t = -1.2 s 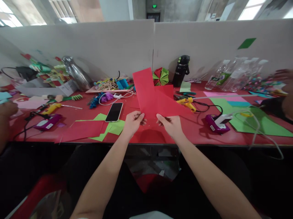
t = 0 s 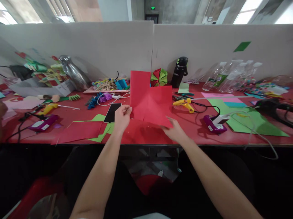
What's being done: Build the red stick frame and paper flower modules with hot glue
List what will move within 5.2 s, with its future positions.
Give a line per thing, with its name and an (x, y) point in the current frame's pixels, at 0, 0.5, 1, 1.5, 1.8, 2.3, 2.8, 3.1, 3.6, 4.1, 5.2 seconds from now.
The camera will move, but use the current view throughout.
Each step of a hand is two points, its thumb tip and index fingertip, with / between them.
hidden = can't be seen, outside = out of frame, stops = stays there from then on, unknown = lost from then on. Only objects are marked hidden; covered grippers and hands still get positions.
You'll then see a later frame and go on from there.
notched red paper sheet: (149, 104) (153, 138) (156, 139) (152, 134) (147, 131) (148, 130) (152, 138) (153, 140) (155, 139) (160, 135) (149, 132)
left hand: (134, 109)/(133, 110) (147, 125)/(150, 127) (154, 126)/(157, 127) (145, 119)/(146, 122) (138, 117)/(138, 119) (139, 117)/(139, 118) (153, 126)/(153, 128) (152, 129)/(153, 130) (148, 129)/(148, 131) (140, 124)/(140, 126) (141, 118)/(143, 120)
right hand: (159, 123)/(157, 120) (167, 116)/(165, 115) (158, 127)/(156, 130) (163, 126)/(162, 129) (170, 126)/(169, 129) (171, 119)/(168, 118) (158, 128)/(156, 130) (157, 130)/(156, 133) (160, 130)/(157, 133) (166, 127)/(165, 130) (164, 126)/(163, 129)

